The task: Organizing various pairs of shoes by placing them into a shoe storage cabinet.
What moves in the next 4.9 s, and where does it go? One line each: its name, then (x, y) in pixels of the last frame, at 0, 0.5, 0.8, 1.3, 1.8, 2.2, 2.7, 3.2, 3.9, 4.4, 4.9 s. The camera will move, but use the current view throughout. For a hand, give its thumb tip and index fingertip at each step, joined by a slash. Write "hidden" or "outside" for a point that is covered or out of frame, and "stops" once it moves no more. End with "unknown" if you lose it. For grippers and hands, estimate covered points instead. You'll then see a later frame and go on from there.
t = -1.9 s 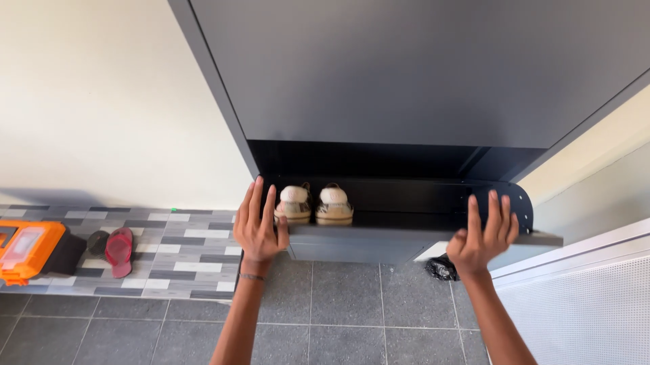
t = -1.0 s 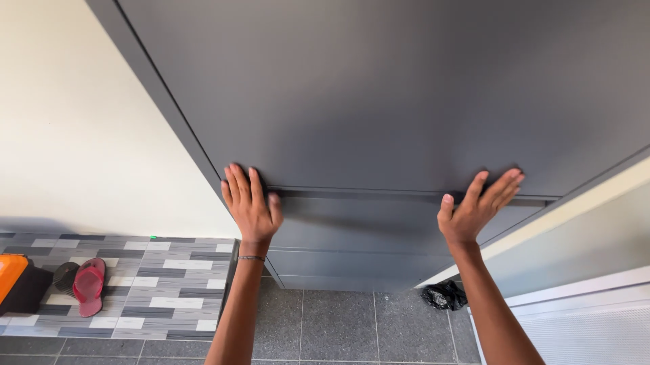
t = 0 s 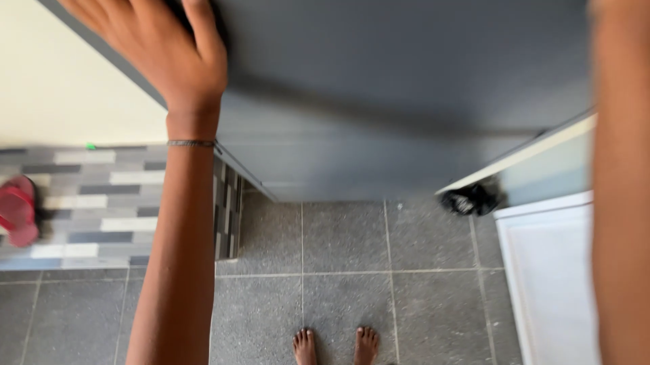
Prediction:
gray tilt-out cabinet drawer: (361, 190) (361, 190) (361, 190) (361, 190) (352, 188) (350, 203) (354, 253) (361, 264) (361, 264) (358, 265) (339, 298)

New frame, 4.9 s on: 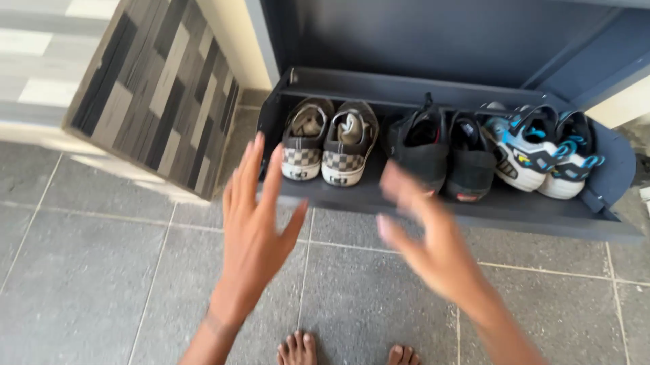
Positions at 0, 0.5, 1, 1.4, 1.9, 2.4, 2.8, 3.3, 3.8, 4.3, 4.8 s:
checkered slip-on shoe: (305, 140) (302, 130) (306, 132) (314, 144) (345, 28) (439, 96) outside (597, 309) (599, 287) stops
checkered slip-on shoe: (348, 144) (346, 132) (346, 135) (365, 146) (455, 36) (555, 128) outside (625, 352) (615, 331) (633, 328) (633, 328)
black lace-up sneaker: (418, 147) (418, 147) (418, 147) (418, 147) (418, 147) (418, 147) (418, 147) (418, 147) (418, 147) (418, 147) (404, 152)
black lace-up sneaker: (469, 157) (469, 157) (469, 157) (469, 157) (469, 157) (469, 157) (469, 157) (469, 157) (469, 157) (469, 157) (448, 160)
left hand: (306, 206)/(274, 150) (306, 164)/(302, 133) (316, 158)/(298, 130) (331, 174)/(312, 129) (346, 170)/(324, 174) (418, 230)/(398, 202) outside (543, 338)/(558, 330) (536, 306)/(553, 307) outside/(445, 359) (417, 186)/(413, 131)
right hand: (379, 225)/(391, 169) (328, 171)/(339, 144) (329, 164)/(344, 144) (351, 179)/(380, 159) (392, 179)/(425, 186) (526, 237)/(571, 213) outside (560, 353)/(587, 359) (543, 331)/(564, 336) (541, 343)/outside (432, 178)/(456, 147)

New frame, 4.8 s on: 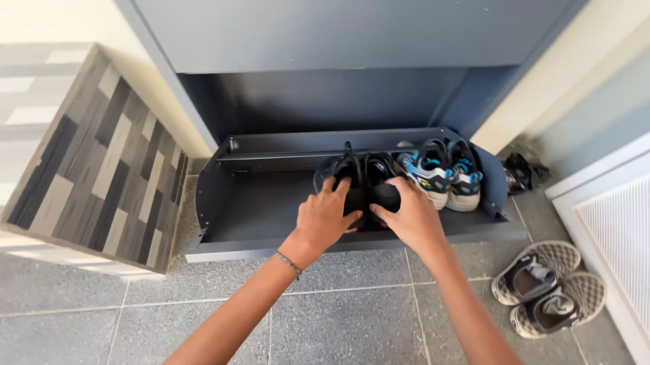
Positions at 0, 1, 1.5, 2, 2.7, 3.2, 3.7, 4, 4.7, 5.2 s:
black lace-up sneaker: (343, 188) (327, 190) (321, 188) (317, 145) (325, 100) (451, 147) outside outside outside outside
black lace-up sneaker: (381, 188) (367, 186) (366, 182) (394, 136) (431, 93) (555, 168) outside outside outside outside
left hand: (361, 214)/(347, 169) (344, 211)/(320, 194) (341, 212)/(313, 190) (348, 238)/(324, 223) (323, 220)/(315, 230) (400, 275)/(389, 277) outside outside outside (402, 198)/(415, 159)
right hand: (372, 205)/(385, 175) (357, 199)/(373, 186) (355, 197)/(371, 180) (374, 207)/(393, 202) (368, 207)/(391, 228) (458, 260)/(488, 287) outside outside outside (479, 224)/(553, 212)

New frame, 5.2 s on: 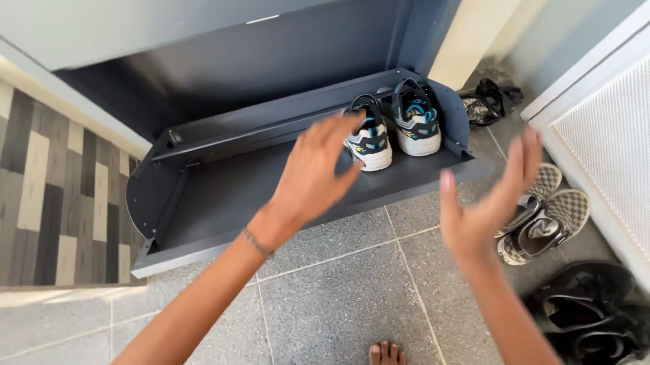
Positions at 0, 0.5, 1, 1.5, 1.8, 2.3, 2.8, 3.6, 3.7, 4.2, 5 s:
gray tilt-out cabinet drawer: (300, 182) (300, 182) (300, 182) (300, 182) (300, 182) (300, 182) (300, 182) (300, 182) (300, 182) (300, 182) (324, 177)
gray and blue sneaker: (368, 135) (364, 129) (362, 142) (316, 41) (307, 30) (428, 49) outside outside outside outside hidden
gray and blue sneaker: (415, 119) (412, 114) (402, 129) (417, 12) outside (546, 41) outside outside outside outside hidden
left hand: (360, 162)/(363, 116) (393, 158)/(373, 127) (387, 167)/(366, 145) (330, 163)/(330, 157) (329, 156)/(329, 150) (393, 174)/(400, 168) outside outside outside (459, 265)/(488, 241) (260, 236)/(231, 248)
right hand: (446, 171)/(519, 140) (411, 143)/(418, 110) (393, 146)/(410, 127) (388, 142)/(399, 133) (381, 131)/(392, 124) (450, 167)/(474, 160) outside outside outside (451, 301)/(480, 292) (387, 188)/(395, 197)

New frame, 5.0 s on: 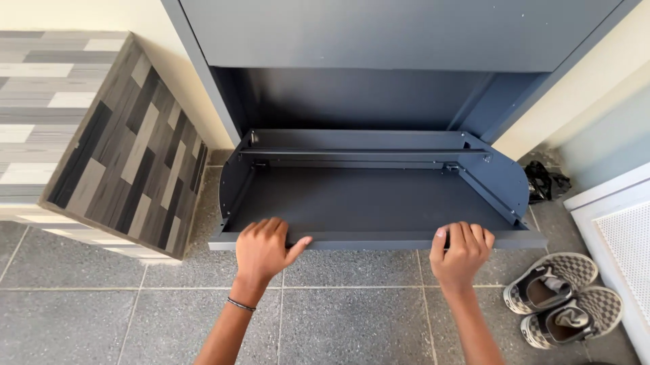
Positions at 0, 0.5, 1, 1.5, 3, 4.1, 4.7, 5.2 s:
gray tilt-out cabinet drawer: (374, 201) (378, 203) (380, 160) (372, 134) (361, 115) (338, 160) stops
gray tilt-out cabinet drawer: (386, 32) (386, 32) (386, 32) (386, 32) (386, 32) outside (377, 110) (316, 116)
left hand: (310, 235)/(278, 239) (302, 236)/(284, 220) (301, 162)/(268, 119) (280, 108)/(265, 56) (300, 80)/(256, 37) outside (170, 122)/(220, 132) (196, 190)/(223, 194)
right hand: (442, 227)/(445, 238) (450, 230)/(453, 219) (465, 155)/(497, 128) (460, 107)/(489, 62) (425, 73)/(473, 35) outside (633, 160)/(559, 117) (508, 190)/(497, 170)

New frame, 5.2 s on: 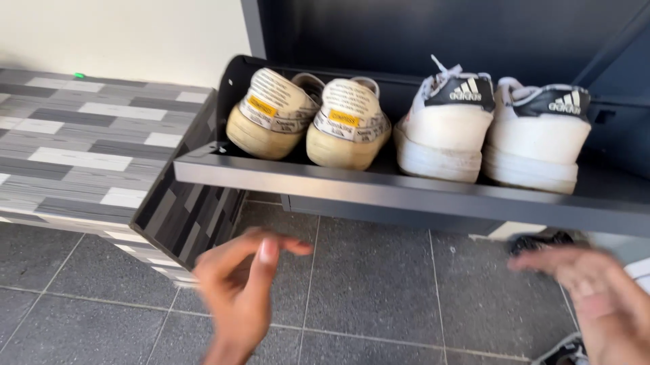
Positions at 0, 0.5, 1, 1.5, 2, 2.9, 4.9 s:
text-print cream slip-on shoe: (274, 114) (279, 127) (296, 111) (295, 75) outside hidden (524, 324)
text-print cream slip-on shoe: (347, 124) (347, 124) (343, 124) (401, 98) outside outside (562, 350)
left hand: (273, 238)/(292, 245) (299, 125)/(270, 77) (284, 123)/(281, 83) (300, 88)/(273, 16) (375, 124)/(344, 153) unknown
right hand: (582, 285)/(566, 261) (363, 135)/(386, 73) (322, 130)/(348, 128) (384, 102)/(425, 100) (414, 143)/(434, 124) outside outside

